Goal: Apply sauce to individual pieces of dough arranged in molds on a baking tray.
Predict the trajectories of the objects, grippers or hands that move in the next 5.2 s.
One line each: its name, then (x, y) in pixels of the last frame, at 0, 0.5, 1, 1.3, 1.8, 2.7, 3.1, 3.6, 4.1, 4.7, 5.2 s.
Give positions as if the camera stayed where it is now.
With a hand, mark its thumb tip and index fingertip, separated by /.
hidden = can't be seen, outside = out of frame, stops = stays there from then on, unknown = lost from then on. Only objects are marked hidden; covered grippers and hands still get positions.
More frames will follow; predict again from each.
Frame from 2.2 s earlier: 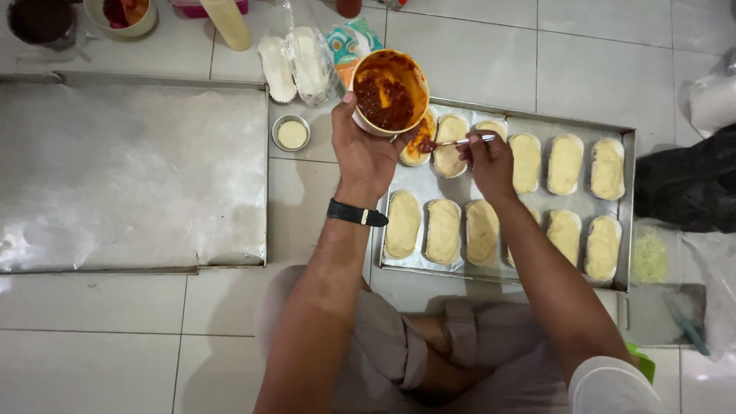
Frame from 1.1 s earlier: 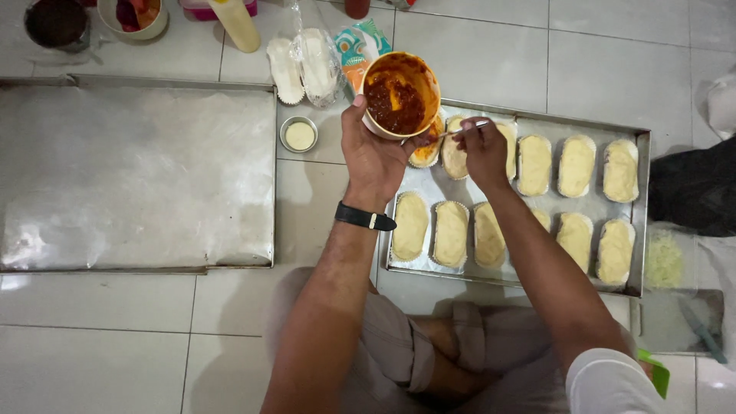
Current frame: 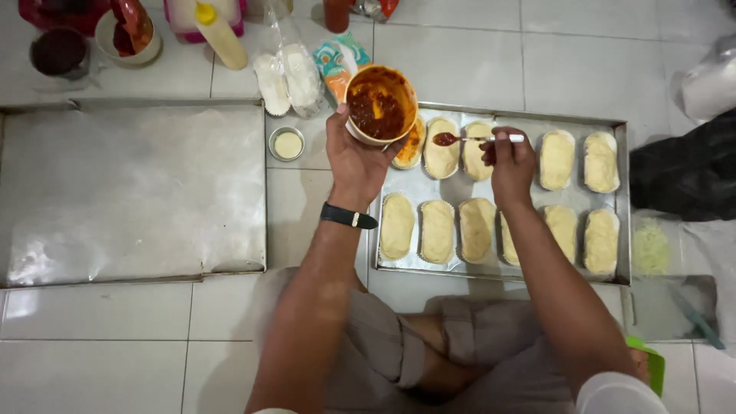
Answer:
paper cup of red sauce: (381, 105) (414, 127) (451, 142) (460, 140) (451, 135) (408, 112) (394, 94) (395, 92) stops
metal spoon: (477, 139) (519, 131) (525, 140) (501, 137) (494, 143) (491, 132) (478, 137) (464, 145) (471, 129) (470, 145) (467, 162)
left hand: (340, 109)/(369, 91) (383, 122)/(408, 110) (424, 131)/(448, 122) (435, 129)/(449, 117) (426, 123)/(435, 108) (378, 111)/(399, 98) (358, 97)/(383, 83) (355, 95)/(385, 81) (360, 96)/(391, 83) stops
right hand: (501, 133)/(493, 133) (553, 137)/(542, 136) (577, 136)/(554, 136) (528, 138)/(515, 135) (523, 132)/(506, 138) (529, 136)/(516, 141) (512, 136)/(500, 139) (496, 144)/(488, 143) (507, 119)/(496, 124) (506, 138)/(496, 139) (501, 158)/(491, 158)

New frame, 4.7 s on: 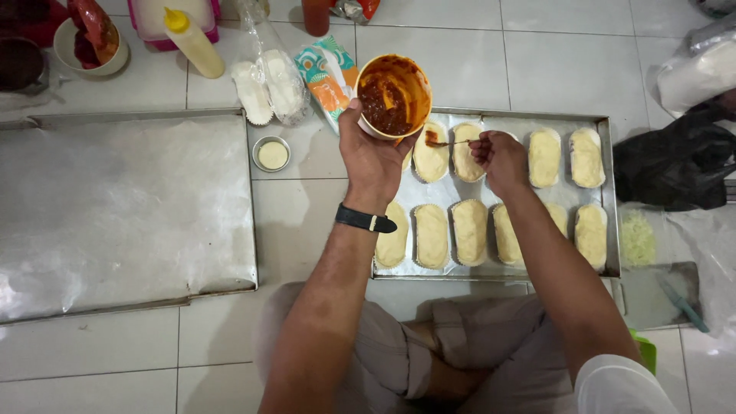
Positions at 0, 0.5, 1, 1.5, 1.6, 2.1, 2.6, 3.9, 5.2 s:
paper cup of red sauce: (392, 97) (390, 96) (393, 95) (404, 110) (410, 117) (433, 132) (426, 126) (394, 109) (396, 110)
metal spoon: (459, 143) (457, 160) (465, 157) (480, 139) (499, 129) (492, 140) (469, 149) (452, 158) (451, 144)
left hand: (352, 104)/(379, 85) (350, 101)/(380, 85) (353, 102)/(381, 84) (370, 109)/(390, 100) (378, 113)/(396, 105) (406, 122)/(415, 103) (400, 118)/(409, 104) (364, 108)/(380, 96) (366, 109)/(380, 99)
right hand: (494, 135)/(485, 136) (491, 155)/(481, 155) (492, 157)/(482, 155) (523, 139)/(510, 140) (547, 133)/(533, 131) (521, 144)/(508, 144) (501, 148)/(488, 145) (483, 147)/(473, 153) (484, 135)/(472, 137)

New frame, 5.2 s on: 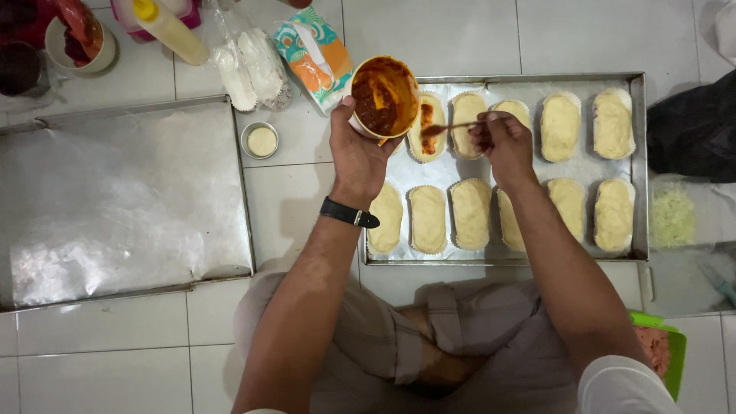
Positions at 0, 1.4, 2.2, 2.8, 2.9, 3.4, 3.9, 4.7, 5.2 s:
paper cup of red sauce: (383, 98) (385, 96) (419, 119) (423, 122) (421, 121) (415, 117) (386, 107) (391, 105) (392, 103)
metal spoon: (459, 125) (460, 101) (468, 119) (468, 132) (469, 131) (464, 122) (481, 110) (464, 130) (465, 107)
left hand: (347, 101)/(367, 87) (346, 100)/(370, 85) (389, 114)/(401, 92) (396, 116)/(405, 92) (391, 115)/(403, 92) (383, 111)/(403, 101) (354, 107)/(374, 95) (357, 105)/(380, 92) (356, 104)/(381, 91)
right hand: (496, 114)/(483, 116) (489, 91)/(478, 96) (528, 115)/(517, 116) (505, 111)/(491, 123) (509, 109)/(493, 122) (500, 111)/(490, 122) (528, 104)/(514, 112) (503, 119)/(494, 120) (504, 101)/(497, 101)

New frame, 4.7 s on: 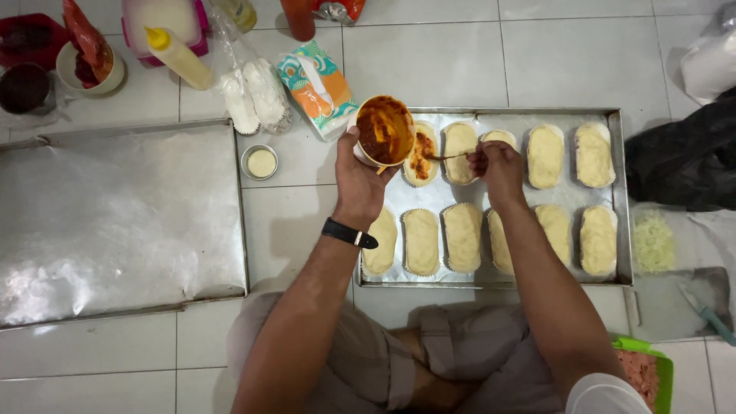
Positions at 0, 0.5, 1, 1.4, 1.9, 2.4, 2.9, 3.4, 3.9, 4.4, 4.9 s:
metal spoon: (452, 156) (452, 135) (454, 150) (450, 136) (440, 159) (447, 150) (461, 156) (458, 173) (456, 174) (471, 152) (464, 155)
right hand: (488, 146)/(480, 148) (488, 130)/(482, 130) (488, 144)/(481, 145) (482, 133)/(475, 132) (473, 152)/(465, 154) (465, 148)/(459, 147) (488, 156)/(480, 155) (490, 170)/(483, 171) (488, 170)/(481, 171) (493, 151)/(486, 149) (490, 152)/(483, 151)

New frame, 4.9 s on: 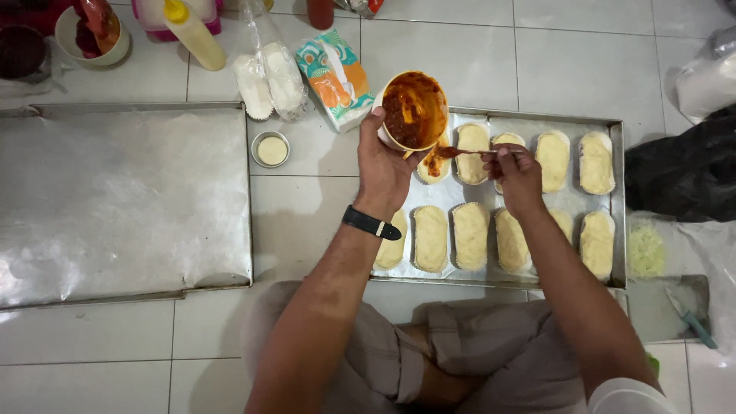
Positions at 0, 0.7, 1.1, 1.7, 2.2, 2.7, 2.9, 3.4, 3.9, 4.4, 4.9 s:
paper cup of red sauce: (413, 112) (412, 112) (413, 113) (413, 112) (414, 112) (414, 113) (415, 117) (442, 133) (446, 136) (412, 120) (403, 115)
metal spoon: (475, 152) (464, 149) (463, 151) (473, 135) (473, 131) (484, 128) (523, 109) (499, 136) (493, 142) (498, 127) (464, 160)
left hand: (376, 111)/(398, 102) (377, 110)/(400, 101) (379, 111)/(402, 101) (379, 110)/(401, 99) (378, 109)/(403, 99) (378, 112)/(401, 101) (382, 116)/(404, 104) (417, 127)/(423, 105) (421, 128)/(428, 106) (381, 115)/(400, 106) (372, 113)/(391, 105)
right hand: (501, 150)/(494, 149) (483, 148)/(476, 148) (481, 145)/(475, 146) (490, 135)/(483, 133) (487, 134)/(480, 129) (505, 129)/(499, 123) (551, 114)/(540, 113) (528, 134)/(517, 136) (526, 124)/(511, 134) (541, 118)/(528, 129) (507, 146)/(496, 150)

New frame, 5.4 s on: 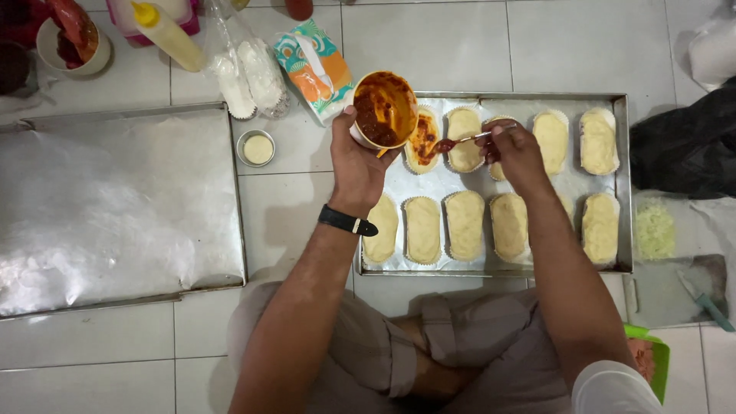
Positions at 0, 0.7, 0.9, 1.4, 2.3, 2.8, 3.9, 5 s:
paper cup of red sauce: (383, 110) (384, 110) (385, 110) (385, 110) (383, 108) (384, 108) (398, 119) (403, 119)
metal spoon: (469, 138) (467, 135) (472, 125) (466, 124) (457, 117) (442, 137) (478, 116) (444, 138)
left hand: (348, 111)/(372, 99) (350, 110)/(374, 99) (349, 110)/(374, 99) (350, 110)/(372, 99) (345, 106)/(371, 97) (347, 108)/(370, 97) (365, 115)/(380, 97) (369, 114)/(385, 97)
right hand: (499, 129)/(487, 130) (487, 126)/(477, 130) (498, 117)/(489, 119) (490, 116)/(480, 118) (474, 119)/(469, 115) (471, 128)/(464, 131) (540, 112)/(525, 110) (491, 128)/(478, 129)

